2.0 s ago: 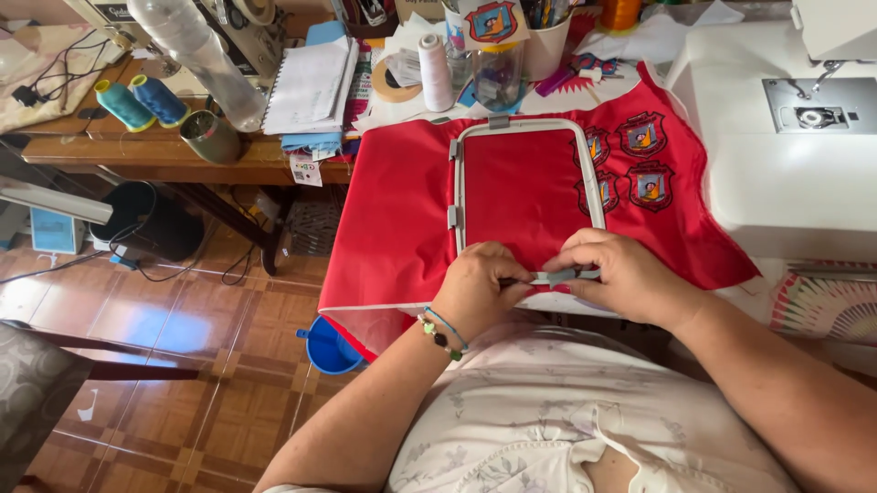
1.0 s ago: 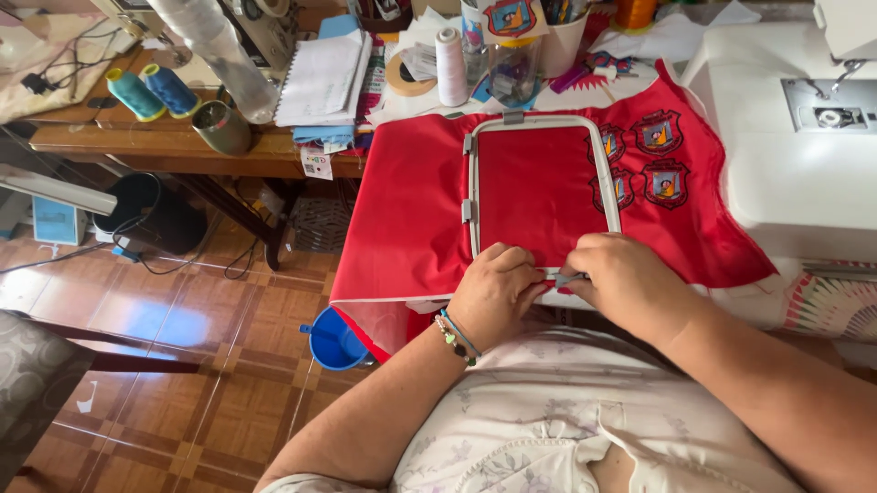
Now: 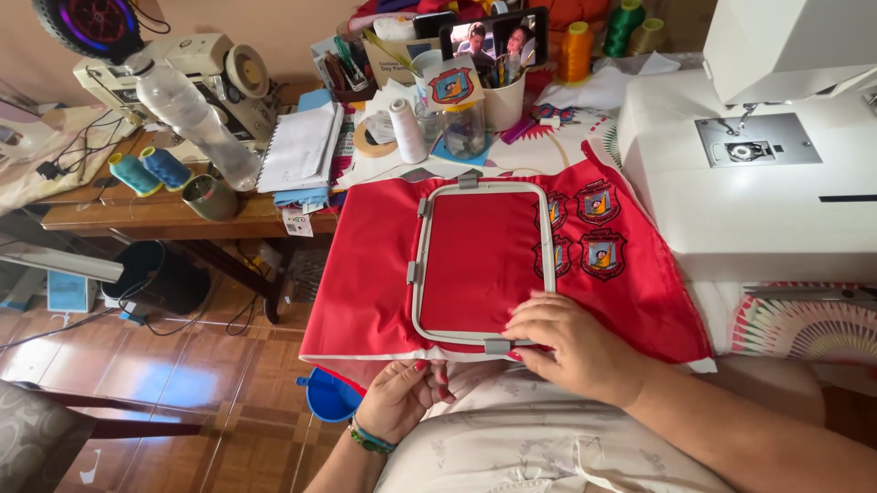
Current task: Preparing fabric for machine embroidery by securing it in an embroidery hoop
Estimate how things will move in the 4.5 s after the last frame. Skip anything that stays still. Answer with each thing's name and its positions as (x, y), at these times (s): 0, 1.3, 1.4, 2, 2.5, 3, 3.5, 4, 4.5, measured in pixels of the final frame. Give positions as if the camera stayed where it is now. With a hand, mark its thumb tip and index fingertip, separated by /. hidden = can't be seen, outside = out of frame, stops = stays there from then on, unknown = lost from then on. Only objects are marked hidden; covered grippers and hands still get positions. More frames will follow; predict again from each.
left hand: (422, 365)/(439, 368) (420, 351)/(449, 367) (420, 355)/(454, 365) (422, 351)/(456, 370) (423, 349)/(457, 373) (429, 346)/(451, 384) (430, 345)/(450, 381) (428, 342)/(446, 374) (437, 384)/(451, 393)

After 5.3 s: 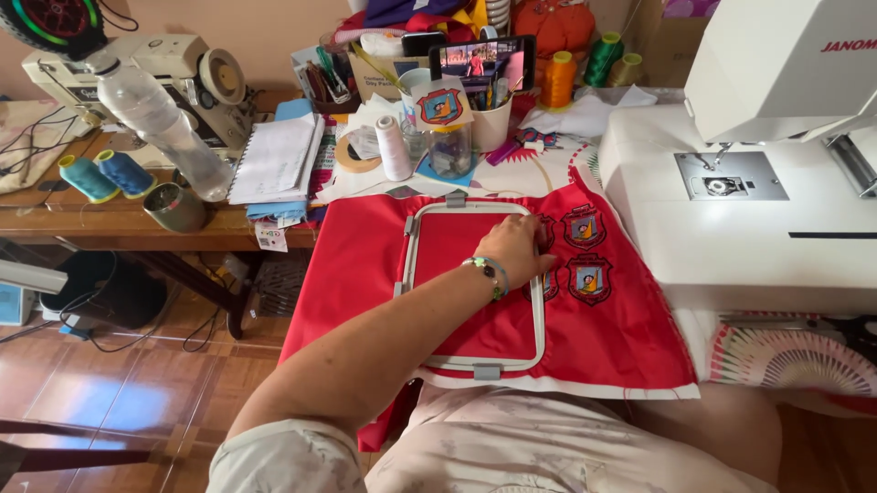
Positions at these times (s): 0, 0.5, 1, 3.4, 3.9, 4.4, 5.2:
black-handled scissors: (792, 319) (797, 347) (803, 381) hidden hidden (776, 315) (776, 315)
left hand: (556, 262)/(539, 245) (545, 243)/(540, 240) (532, 221)/(532, 222) (281, 399)/(277, 402) (268, 389)/(257, 386) (205, 324)/(208, 343) unknown

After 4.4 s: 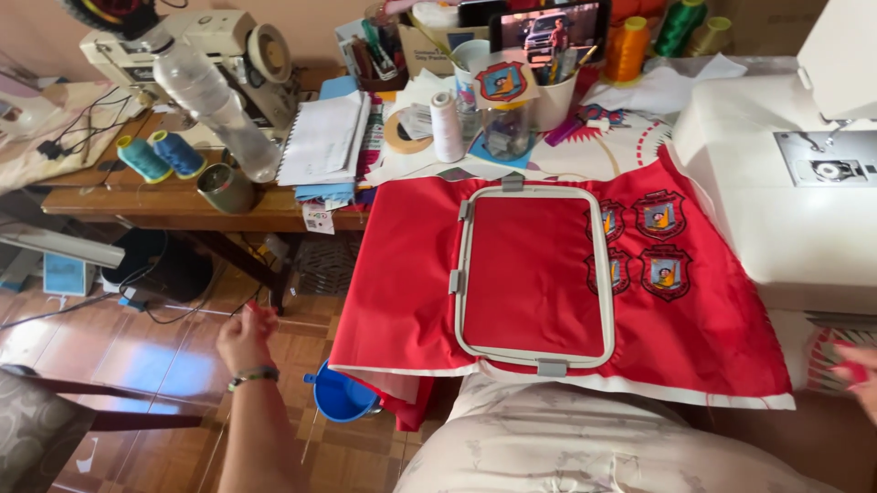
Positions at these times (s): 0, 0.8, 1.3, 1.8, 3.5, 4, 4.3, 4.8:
crest emblem sample: (503, 82) (503, 82) (503, 82) (503, 82) (428, 194) (416, 224) stops
clear jar with yellow lid: (507, 129) (507, 129) (507, 129) (507, 129) (507, 129) (507, 129) (501, 128) (663, 364)

